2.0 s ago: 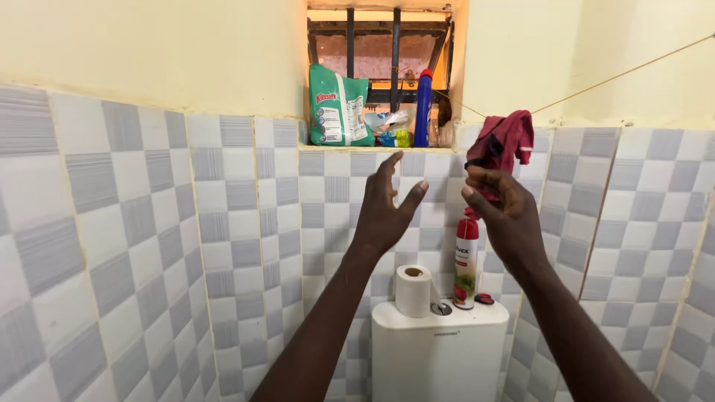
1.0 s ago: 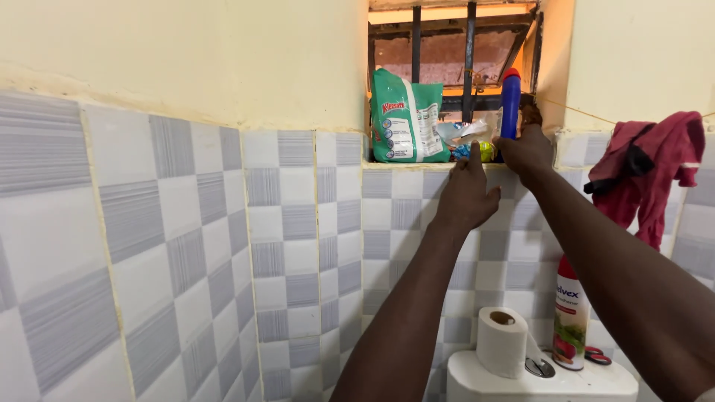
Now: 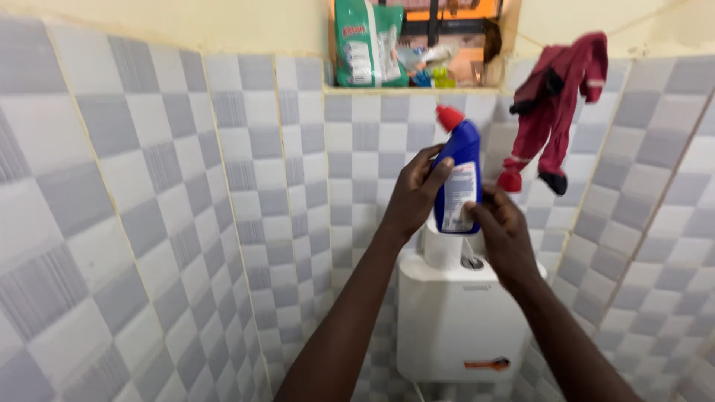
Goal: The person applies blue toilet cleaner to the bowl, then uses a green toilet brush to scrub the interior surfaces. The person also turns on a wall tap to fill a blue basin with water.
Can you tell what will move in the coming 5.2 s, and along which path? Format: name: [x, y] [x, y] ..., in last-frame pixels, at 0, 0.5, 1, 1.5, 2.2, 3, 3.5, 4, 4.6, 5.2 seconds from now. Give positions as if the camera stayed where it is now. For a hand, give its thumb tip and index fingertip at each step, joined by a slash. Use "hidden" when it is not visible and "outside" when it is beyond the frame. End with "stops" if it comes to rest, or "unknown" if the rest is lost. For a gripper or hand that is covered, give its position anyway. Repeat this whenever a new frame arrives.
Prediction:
blue toilet cleaner bottle: [459, 179] outside outside outside outside outside outside outside outside outside
red bottle cap: [449, 117] [503, 345] outside outside outside outside outside outside outside outside
left hand: [449, 163]/[452, 148] [517, 365]/[499, 334] outside outside outside outside outside outside outside outside
right hand: [472, 205]/[469, 189] outside/[499, 393] outside outside outside outside outside outside outside outside

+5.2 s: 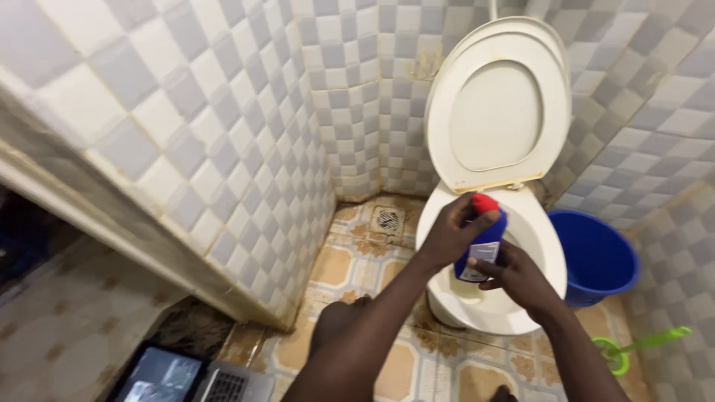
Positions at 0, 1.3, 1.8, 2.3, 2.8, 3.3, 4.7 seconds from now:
blue toilet cleaner bottle: [480, 246] [518, 242] [514, 228] [489, 223] [477, 221] [476, 224] [486, 259]
red bottle cap: [485, 204] [479, 216] [449, 201] [422, 189] [425, 188] [424, 190] [438, 194]
left hand: [495, 215]/[497, 207] [498, 223]/[490, 218] [465, 200]/[464, 207] [434, 191]/[429, 181] [435, 192]/[430, 180] [434, 193]/[429, 180] [450, 199]/[441, 187]
right hand: [475, 258]/[475, 249] [514, 260]/[524, 242] [509, 246]/[519, 232] [490, 232]/[504, 221] [476, 225]/[488, 213] [476, 228]/[489, 216] [496, 259]/[494, 250]

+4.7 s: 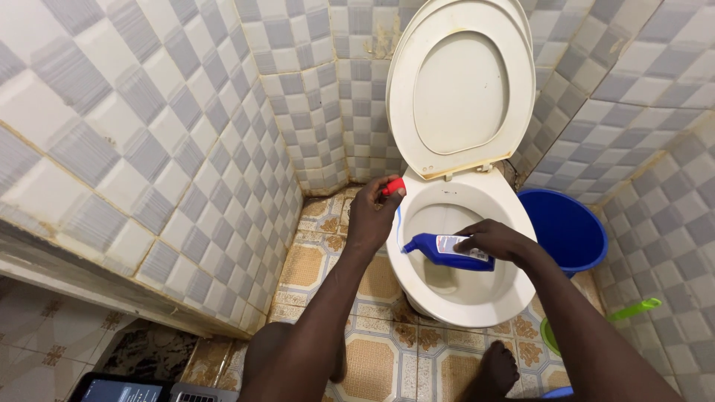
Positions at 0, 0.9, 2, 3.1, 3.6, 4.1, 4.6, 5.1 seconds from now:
blue toilet cleaner bottle: [449, 250] [485, 281] [539, 297] [573, 291] [578, 281] [566, 260] [549, 238] [533, 216]
red bottle cap: [392, 186] [406, 190] [453, 217] [463, 222] [464, 221] [451, 210] [437, 203] [382, 178]
left hand: [404, 191]/[396, 179] [418, 194]/[408, 181] [464, 225]/[457, 210] [474, 230]/[467, 214] [474, 228]/[468, 214] [462, 216]/[457, 201] [448, 209]/[443, 194] [393, 181]/[385, 167]
right hand: [459, 249]/[457, 239] [492, 272]/[483, 267] [548, 290]/[532, 279] [590, 291]/[579, 278] [591, 280]/[588, 272] [582, 257]/[582, 263] [563, 236]/[561, 243] [548, 212]/[555, 219]

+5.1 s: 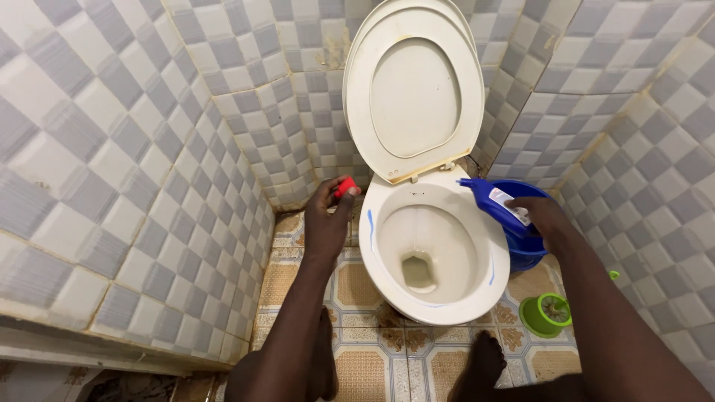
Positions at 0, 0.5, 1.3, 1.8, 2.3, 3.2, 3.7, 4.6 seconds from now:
blue toilet cleaner bottle: [497, 207] [441, 219] [413, 240] [424, 256] [418, 261] [422, 246] [414, 246] [429, 262]
red bottle cap: [345, 188] [342, 190] [361, 203] [409, 216] [397, 210] [396, 212] [376, 204] [378, 201]
left hand: [356, 189]/[348, 176] [351, 192]/[344, 181] [370, 206]/[365, 192] [416, 224]/[411, 208] [404, 216]/[396, 202] [404, 217]/[396, 205] [384, 210]/[374, 197] [388, 206]/[380, 195]
right hand: [510, 201]/[517, 207] [448, 210]/[451, 217] [419, 233]/[420, 235] [418, 244]/[423, 249] [422, 252]/[429, 256] [424, 241]/[433, 246] [417, 238]/[426, 242] [433, 254]/[436, 253]

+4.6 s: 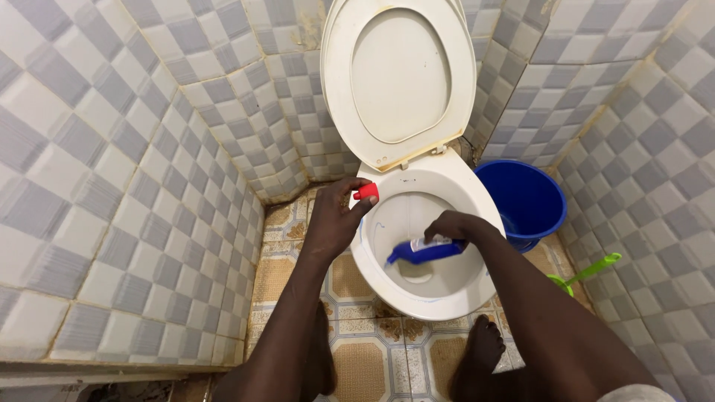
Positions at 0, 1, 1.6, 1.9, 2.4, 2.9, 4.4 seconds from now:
blue toilet cleaner bottle: [426, 250] [435, 216] [433, 210] [448, 201] [447, 210] [423, 247] [431, 269]
red bottle cap: [366, 193] [363, 187] [362, 186] [360, 185] [356, 189] [364, 186] [426, 211]
left hand: [378, 199]/[369, 185] [374, 193]/[364, 179] [374, 191]/[364, 177] [372, 192]/[361, 176] [366, 192]/[356, 177] [372, 194]/[362, 178] [425, 221]/[426, 203]
right hand: [429, 242]/[432, 240] [438, 206]/[442, 215] [444, 200]/[442, 215] [465, 190]/[463, 205] [460, 219]/[441, 203] [443, 239]/[421, 236] [447, 247]/[428, 249]

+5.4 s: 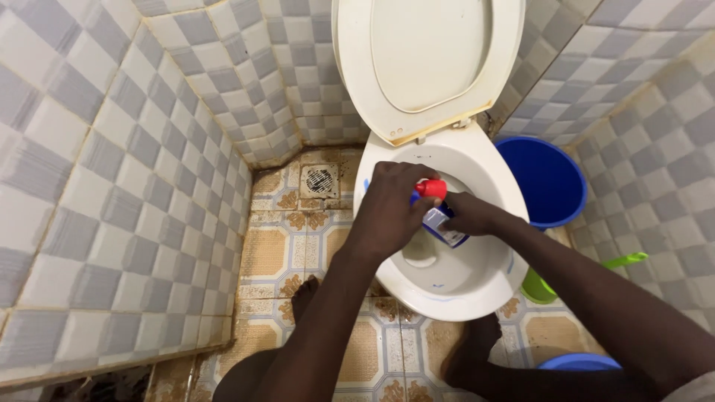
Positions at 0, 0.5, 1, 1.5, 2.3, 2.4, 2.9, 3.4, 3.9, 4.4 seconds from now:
blue toilet cleaner bottle: [440, 221] [444, 216] [427, 216] [441, 217] [443, 214] [445, 214] [448, 215] [445, 209] [465, 180] [423, 172]
red bottle cap: [432, 189] [402, 174] [419, 181] [414, 177] [417, 169] [417, 170] [415, 172] [415, 184] [431, 184] hidden
left hand: [435, 204]/[432, 178] [413, 186]/[402, 165] [428, 195]/[418, 168] [426, 190]/[415, 164] [428, 182]/[415, 157] [429, 183]/[416, 156] [426, 185]/[414, 158] [424, 193]/[416, 169] [472, 197]/[438, 170] [448, 180]/[439, 166]
right hand: [445, 230]/[440, 215] [440, 221]/[452, 211] [422, 216]/[429, 211] [436, 216]/[443, 214] [437, 213]/[447, 210] [438, 213]/[447, 210] [442, 212]/[454, 209] [444, 215]/[448, 210] [460, 203]/[482, 173] [468, 192]/[464, 166]

